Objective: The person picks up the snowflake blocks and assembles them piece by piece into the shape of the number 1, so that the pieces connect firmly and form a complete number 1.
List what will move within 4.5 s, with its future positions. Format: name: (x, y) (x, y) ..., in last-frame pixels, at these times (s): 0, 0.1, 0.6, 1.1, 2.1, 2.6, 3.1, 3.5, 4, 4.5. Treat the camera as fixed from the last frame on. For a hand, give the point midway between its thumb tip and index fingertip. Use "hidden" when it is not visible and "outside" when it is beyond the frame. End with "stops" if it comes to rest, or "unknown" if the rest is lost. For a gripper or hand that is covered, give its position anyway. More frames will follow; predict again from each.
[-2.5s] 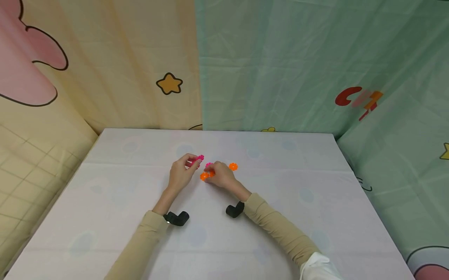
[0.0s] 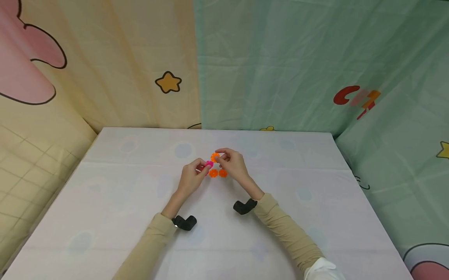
orange snowflake block: (215, 157) (214, 157) (215, 157) (215, 159) (215, 161) (215, 162) (209, 158) stops
right hand: (213, 155) (213, 156) (214, 157) (214, 158) (216, 158) (217, 157) (227, 155) (233, 157) (230, 163) (230, 164)

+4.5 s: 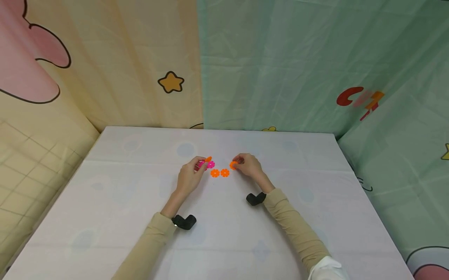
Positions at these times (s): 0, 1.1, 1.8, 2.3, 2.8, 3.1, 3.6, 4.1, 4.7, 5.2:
pink and orange snowflake block chain: (200, 165) (204, 168) (206, 171) (208, 171) (209, 170) (210, 169) (209, 168) (208, 168) (207, 168) (202, 175)
orange snowflake block: (208, 159) (215, 162) (217, 163) (218, 163) (219, 162) (219, 161) (219, 161) (217, 161) (215, 162) (207, 161)
orange snowflake block: (234, 165) (232, 160) (228, 159) (226, 158) (223, 157) (223, 157) (222, 158) (220, 158) (219, 159) (212, 156)
left hand: (206, 162) (212, 164) (214, 166) (217, 167) (217, 166) (217, 165) (216, 164) (215, 162) (213, 164) (208, 162)
right hand: (231, 164) (231, 159) (227, 157) (224, 156) (222, 155) stops

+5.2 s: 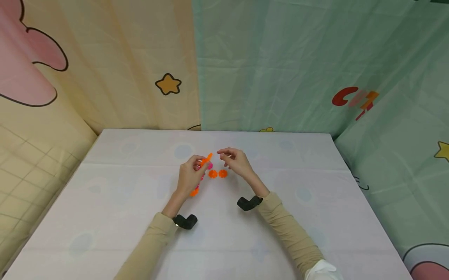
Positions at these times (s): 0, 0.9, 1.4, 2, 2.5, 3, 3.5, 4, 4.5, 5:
pink snowflake block: (210, 166) (210, 166) (210, 166) (208, 165) (210, 165) (216, 157) (219, 151) stops
left hand: (206, 162) (200, 160) (197, 159) (199, 158) (199, 158) (201, 159) (203, 159) (206, 160) (208, 161) (210, 162)
right hand: (217, 154) (213, 157) (209, 161) (206, 165) (209, 164) (215, 157) (217, 149) stops

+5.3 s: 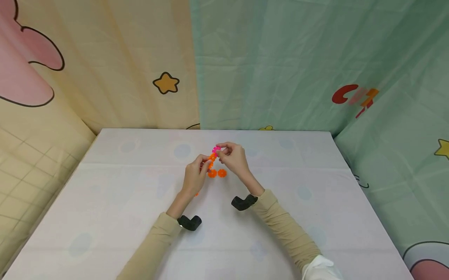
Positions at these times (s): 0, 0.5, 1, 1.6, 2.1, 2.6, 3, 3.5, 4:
pink and orange snowflake block chain: (206, 170) (205, 168) (201, 169) (199, 173) (196, 172) (195, 165) stops
orange snowflake block: (210, 165) (208, 164) (205, 163) (203, 164) (199, 161) (197, 159) (199, 160) (201, 161) (202, 162)
orange snowflake block: (213, 157) (212, 157) (210, 159) (207, 160) (203, 158) stops
pink snowflake block: (216, 150) (215, 151) (214, 154) (211, 156) (207, 155) stops
right hand: (215, 149) (216, 148) (215, 152) (212, 153) (218, 154) (221, 162) (221, 167) (221, 171) (219, 173)

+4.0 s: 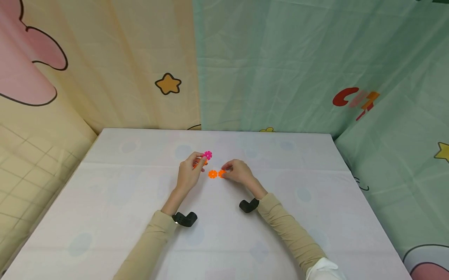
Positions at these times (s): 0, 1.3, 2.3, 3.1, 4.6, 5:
orange snowflake block: (222, 173) (224, 160) (222, 151) (220, 151) (219, 155) (219, 155)
left hand: (204, 158) (206, 159) (211, 162) stops
right hand: (220, 174) (224, 159) (221, 149) stops

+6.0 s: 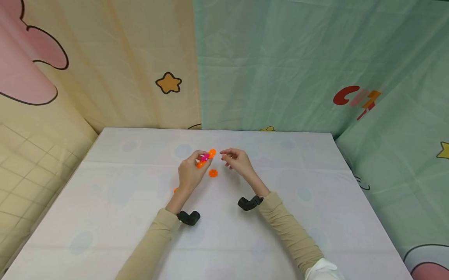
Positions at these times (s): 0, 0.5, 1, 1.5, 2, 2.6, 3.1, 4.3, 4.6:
orange snowflake block: (213, 173) (213, 173) (213, 173) (213, 173) (217, 163) (220, 153) (221, 146) (217, 149) (217, 148)
right hand: (220, 155) (215, 167) (213, 173) (213, 174) (215, 164) (219, 152) (220, 145) (216, 147) (216, 148)

